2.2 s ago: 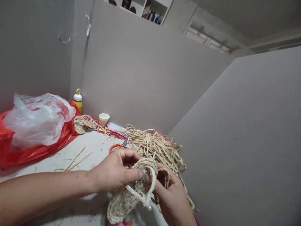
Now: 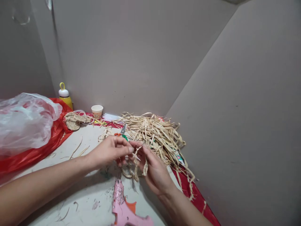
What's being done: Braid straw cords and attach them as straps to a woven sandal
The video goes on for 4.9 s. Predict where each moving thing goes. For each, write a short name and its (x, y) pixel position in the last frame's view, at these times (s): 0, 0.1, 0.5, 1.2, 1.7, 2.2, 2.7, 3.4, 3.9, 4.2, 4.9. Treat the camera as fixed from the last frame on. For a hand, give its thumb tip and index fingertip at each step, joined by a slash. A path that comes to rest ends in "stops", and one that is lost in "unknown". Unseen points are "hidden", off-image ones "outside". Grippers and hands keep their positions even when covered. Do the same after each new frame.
braided straw cord: (137, 161) (137, 161) (139, 156) (139, 158) (139, 157) (142, 158) (141, 155) (138, 154) (142, 152) (141, 151) (135, 155)
left hand: (136, 148)/(131, 151) (139, 154)/(135, 156) (136, 149)/(133, 151) (141, 159)/(134, 160) (138, 157)/(134, 161) (138, 156)/(135, 156) (136, 154)/(135, 155) (137, 152)/(136, 151) (138, 155)/(137, 154) (137, 152)/(135, 156) (134, 158)/(135, 161)
right hand: (142, 144)/(132, 142) (140, 145)/(130, 142) (152, 140)/(142, 139) (145, 143)/(144, 145) (147, 140)/(145, 139) (147, 144)/(148, 141) (148, 144)/(149, 144) (143, 148)/(140, 146) (150, 142)/(150, 142) (150, 142)/(150, 143) (139, 161)/(131, 152)

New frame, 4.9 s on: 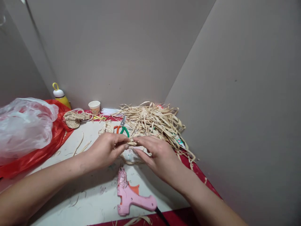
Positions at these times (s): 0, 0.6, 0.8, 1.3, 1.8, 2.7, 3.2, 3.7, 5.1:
left hand: (130, 147)/(133, 149) (129, 135)/(131, 136) (127, 135)/(130, 133) (131, 142)/(136, 142) (131, 143)/(139, 140) (133, 144)/(137, 133) (133, 144)/(138, 134) (136, 145)/(136, 143) (132, 141)/(131, 140)
right hand: (136, 148)/(128, 142) (135, 145)/(143, 154) (135, 139)/(143, 148) (134, 138)/(134, 145) (134, 137)/(136, 147) (133, 138)/(136, 148) (139, 131)/(138, 142) (141, 131)/(141, 142) (138, 136)/(137, 141)

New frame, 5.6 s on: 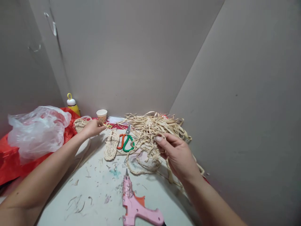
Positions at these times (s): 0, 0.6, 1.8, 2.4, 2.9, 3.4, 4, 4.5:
woven straw sandal with pearl bead: (111, 145) (112, 146) (139, 160) (139, 163) (134, 168) (131, 174) (130, 178) (130, 177)
braided straw cord: (148, 157) (139, 164) hidden hidden hidden hidden hidden hidden
left hand: (108, 128)/(105, 131) (110, 135)/(109, 135) (137, 146)/(138, 136) (139, 147)/(141, 139) (138, 150)/(136, 139) (136, 153)/(133, 145) (135, 154)/(134, 148) (136, 153)/(133, 149)
right hand: (155, 138)/(155, 142) (150, 161)/(139, 143) (145, 150)/(142, 133) (144, 151)/(145, 132) (141, 153)/(141, 149) (143, 161)/(143, 157) (144, 159)/(147, 152) (142, 157)/(141, 153)

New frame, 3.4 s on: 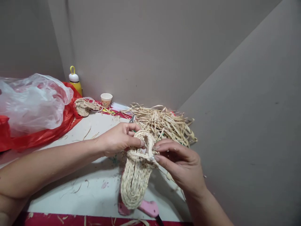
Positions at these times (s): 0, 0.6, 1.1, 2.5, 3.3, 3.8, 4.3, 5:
woven straw sandal with pearl bead: (138, 168) (133, 172) (133, 171) (111, 132) (118, 131) (130, 134) (135, 145) (135, 145)
braided straw cord: hidden hidden hidden (138, 157) (144, 149) (147, 144) (150, 147) (153, 144)
left hand: (147, 146)/(143, 137) (145, 148)/(143, 141) (146, 146)/(143, 141) (115, 122)/(110, 121) (119, 120)/(118, 117) (131, 124)/(129, 121) (138, 135)/(137, 133) (141, 135)/(139, 133)
right hand: (153, 156)/(156, 153) (154, 154)/(159, 148) (151, 152)/(152, 148) (148, 159)/(151, 159) (152, 148)/(155, 146) (158, 137)/(157, 141) (152, 140)/(151, 140) (155, 140)/(159, 138)

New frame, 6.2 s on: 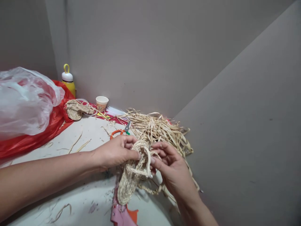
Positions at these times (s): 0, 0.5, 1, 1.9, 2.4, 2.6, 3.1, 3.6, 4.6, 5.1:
woven straw sandal with pearl bead: (133, 171) (127, 173) (127, 172) (127, 174) (131, 169) (135, 168) (142, 165) (144, 169) (104, 134) (111, 136)
braided straw cord: (155, 176) (158, 169) (161, 171) (159, 171) (160, 167) (156, 167) (154, 170) (154, 180) (148, 161) (147, 165)
left hand: (145, 159)/(144, 150) (145, 171)/(146, 154) (144, 169)/(145, 151) (147, 164)/(144, 149) (147, 158)/(143, 145) (149, 156)/(144, 144) (149, 153)/(143, 137) (152, 157)/(143, 140) (113, 121)/(111, 122) (146, 162)/(144, 158)
right hand: (150, 158)/(153, 149) (151, 160)/(158, 153) (156, 155)/(158, 150) (158, 156)/(157, 149) (164, 153)/(162, 149) (160, 154)/(160, 151) (159, 154)/(160, 141) (158, 156)/(160, 160) (161, 148)/(164, 142) (148, 158)/(152, 154)

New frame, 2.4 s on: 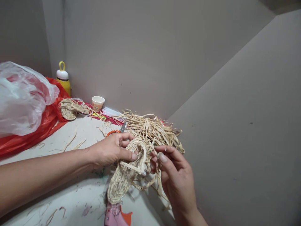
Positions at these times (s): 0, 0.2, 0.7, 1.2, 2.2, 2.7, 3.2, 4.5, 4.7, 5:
woven straw sandal with pearl bead: (127, 171) (131, 170) (137, 167) (139, 170) (100, 135) (107, 138) stops
braided straw cord: (154, 168) (151, 167) (148, 171) (149, 181) (143, 162) (141, 167) (142, 166) (142, 168) (143, 166) (142, 165)
left hand: (142, 159)/(138, 146) (144, 158)/(139, 145) (144, 154)/(138, 138) (147, 158)/(138, 141) (109, 122)/(106, 123) (141, 163)/(139, 159) (149, 164)/(140, 163) (147, 153)/(139, 151) (146, 151)/(139, 149) (147, 150)/(142, 147)
right hand: (159, 154)/(156, 150) (154, 155)/(155, 152) (153, 155)/(155, 143) (153, 157)/(155, 161) (156, 149)/(159, 144) (143, 159)/(147, 155) (145, 160)/(145, 157) (149, 163)/(146, 158) (148, 165)/(146, 158) (148, 167)/(145, 157)

